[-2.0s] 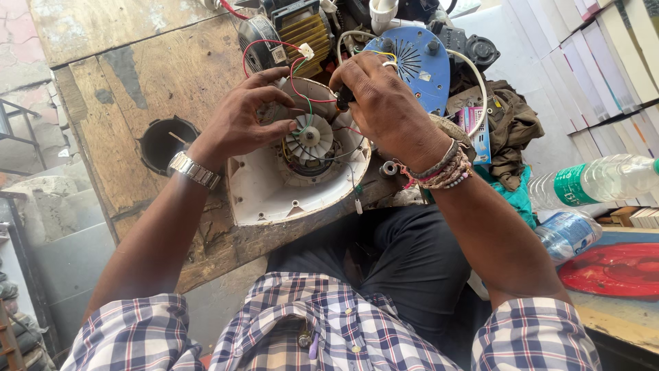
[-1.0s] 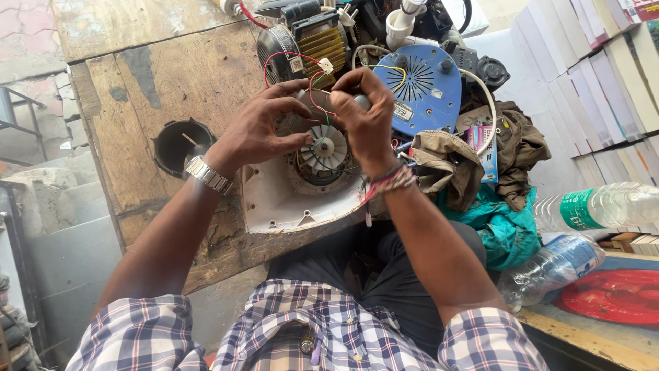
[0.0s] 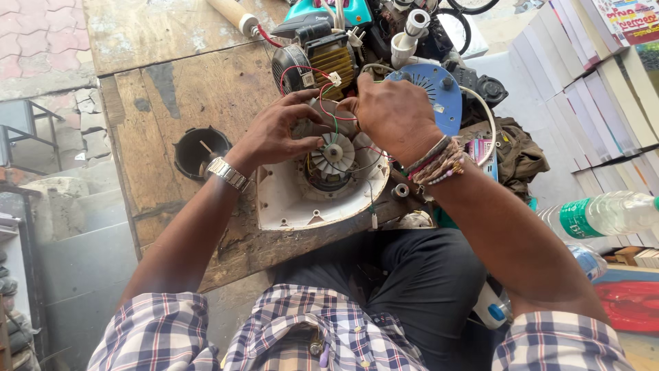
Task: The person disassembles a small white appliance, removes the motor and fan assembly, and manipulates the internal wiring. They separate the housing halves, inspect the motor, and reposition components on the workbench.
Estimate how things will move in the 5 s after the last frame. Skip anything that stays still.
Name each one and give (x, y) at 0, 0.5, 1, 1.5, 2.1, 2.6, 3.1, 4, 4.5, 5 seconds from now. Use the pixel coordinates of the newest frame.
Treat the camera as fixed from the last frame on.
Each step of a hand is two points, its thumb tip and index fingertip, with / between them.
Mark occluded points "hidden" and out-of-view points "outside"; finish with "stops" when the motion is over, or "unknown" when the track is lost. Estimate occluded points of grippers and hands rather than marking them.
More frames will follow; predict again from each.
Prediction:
black-handled screwdriver: hidden hidden hidden hidden hidden (357, 121) (359, 101) (359, 105) (358, 107) hidden
left hand: (318, 145)/(320, 126) (318, 145)/(320, 125) (320, 148)/(321, 126) (320, 148)/(321, 123) (314, 128)/(311, 115) (365, 140)/(365, 112) (365, 130)/(365, 113) (369, 136)/(370, 119) (368, 136)/(365, 122) (369, 137)/(368, 124)
right hand: (349, 109)/(374, 97) (351, 116)/(373, 113) (339, 124)/(330, 107) (351, 127)/(335, 92) (350, 112)/(361, 106) (352, 126)/(341, 87) (364, 113)/(357, 84) (365, 125)/(355, 129) (361, 107)/(361, 72) (353, 120)/(366, 109)

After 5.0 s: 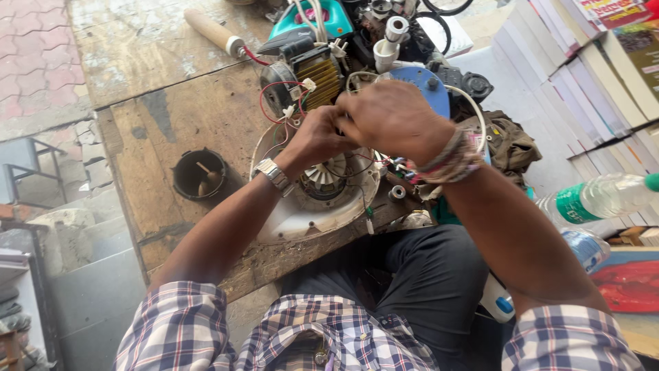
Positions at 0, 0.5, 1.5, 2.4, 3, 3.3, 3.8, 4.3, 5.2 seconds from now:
white plastic appliance housing: (313, 185) (313, 185) (313, 185) (313, 185) (306, 187) (309, 184) (311, 170) (309, 171) (314, 174)
black-handled screwdriver: hidden hidden hidden (427, 104) (399, 108) (391, 108) stops
left hand: (362, 144)/(359, 131) (363, 147)/(360, 127) (360, 148)/(355, 129) (246, 152)/(232, 128) (262, 217)/(263, 185) (268, 210)/(269, 191) (263, 199)/(269, 181) (259, 196)/(265, 181) (264, 202)/(268, 181)
right hand: (343, 128)/(355, 117) (347, 134)/(339, 105) (354, 142)/(337, 120) (427, 129)/(441, 110) (397, 142)/(403, 122) (373, 198)/(369, 155) (368, 189)/(369, 141) (404, 190)/(408, 190) (365, 203)/(362, 187)

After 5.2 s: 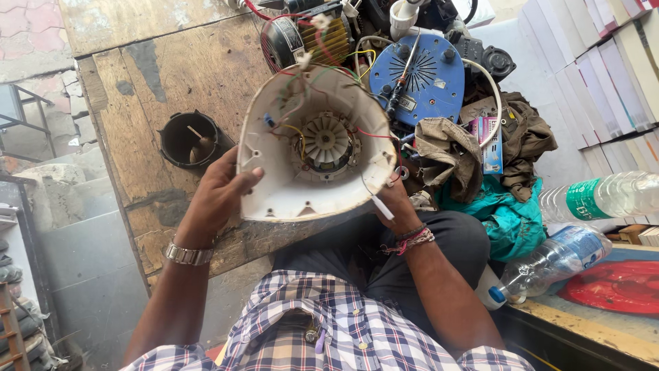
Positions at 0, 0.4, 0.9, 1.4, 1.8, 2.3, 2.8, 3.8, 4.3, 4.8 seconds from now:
white plastic appliance housing: (314, 146) (317, 140) (310, 130) (309, 137) (310, 134) (309, 132) (313, 134) (318, 123) stops
left hand: (259, 172)/(264, 151) (260, 157)/(266, 141) (249, 143)/(261, 131) (249, 151)/(258, 133) (251, 148)/(258, 133) (251, 143)/(260, 123) (254, 141)/(265, 123) (219, 125)/(245, 117) (303, 160)/(304, 150) (305, 173)/(308, 169)
right hand: (365, 179)/(363, 163) (370, 178)/(365, 162) (365, 181)/(362, 162) (363, 183)/(362, 166) (360, 178)/(364, 163) (375, 185)/(398, 150) (347, 218)/(341, 185) (356, 173)/(352, 181) (361, 172)/(352, 180) (356, 177)/(350, 181)

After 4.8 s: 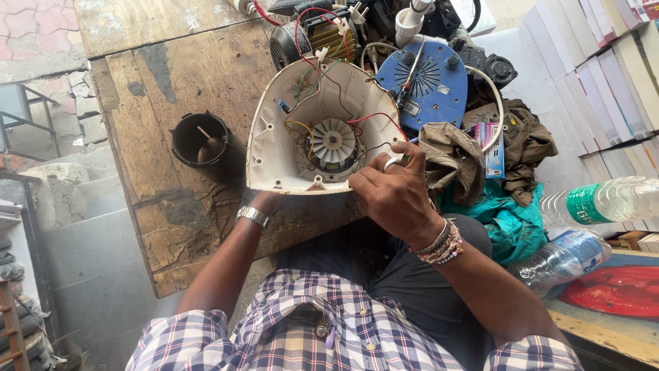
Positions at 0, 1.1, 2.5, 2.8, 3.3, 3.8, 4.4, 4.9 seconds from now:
white plastic appliance housing: (323, 129) (331, 145) (334, 108) (334, 102) (341, 146) (356, 144) (351, 139) (326, 98)
motor with white fan and wires: (333, 144) (332, 145) (329, 177) (327, 175) (334, 146) (332, 146) (330, 146) (332, 137)
left hand: (309, 176)/(311, 171) (318, 165)/(317, 157) (342, 181)/(328, 142) (340, 177)/(329, 143) (323, 174)/(313, 147) (319, 158)/(306, 121) (314, 148)/(310, 122) (335, 180)/(329, 155)
right hand: (360, 179)/(355, 183) (351, 203)/(347, 203) (363, 155)/(374, 133) (359, 137)/(369, 112) (368, 198)/(365, 200) (444, 147)/(448, 122) (389, 134)/(390, 132) (399, 94)/(398, 97)

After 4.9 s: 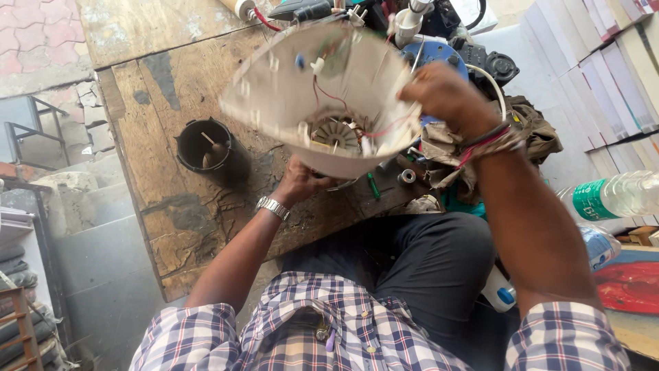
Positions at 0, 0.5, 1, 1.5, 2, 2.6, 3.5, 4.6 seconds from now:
white plastic appliance housing: (327, 101) (371, 35) outside (438, 38) (432, 56) stops
motor with white fan and wires: (335, 139) (337, 149) (338, 151) (333, 153) stops
white motor mounting plate: (344, 182) (344, 182) (344, 182) (344, 182) (344, 182) (351, 175) (355, 169) (348, 178)
left hand: (339, 182)/(332, 157) (342, 183)/(327, 129) (342, 183)/(329, 134) (338, 184)/(322, 137) (337, 187)/(325, 136) (352, 181)/(303, 142) (358, 170)/(310, 143) (334, 184)/(332, 112)
right hand: (400, 94)/(400, 97) (456, 8)/(448, 13) outside (475, 51)/(470, 66) (469, 107)/(472, 100) (352, 177)/(360, 147) (346, 175)/(355, 148) (330, 196)/(365, 135)

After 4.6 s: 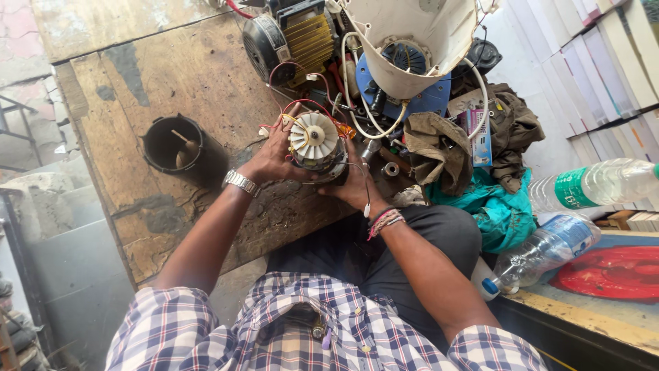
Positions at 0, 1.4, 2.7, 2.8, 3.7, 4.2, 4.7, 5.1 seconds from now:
motor with white fan and wires: (315, 142) (315, 139) (301, 113) (302, 110) (314, 122) (324, 126) (322, 112) (317, 118)
white motor mounting plate: (331, 173) (341, 158) (322, 169) (321, 167) (316, 171) (313, 169) stops
left hand: (318, 179)/(312, 104) (339, 154)/(284, 126) (319, 153)/(288, 96) (315, 153)/(291, 89) (298, 147)/(321, 91) (297, 148)/(335, 104) (300, 140)/(328, 103) (297, 142)/(323, 110)
right hand: (315, 191)/(348, 127) (330, 178)/(338, 137) (340, 152)/(352, 127) (345, 146)/(353, 124) (345, 174)/(344, 141) (351, 178)/(345, 150) (347, 170)/(341, 148) (345, 172)/(337, 151)

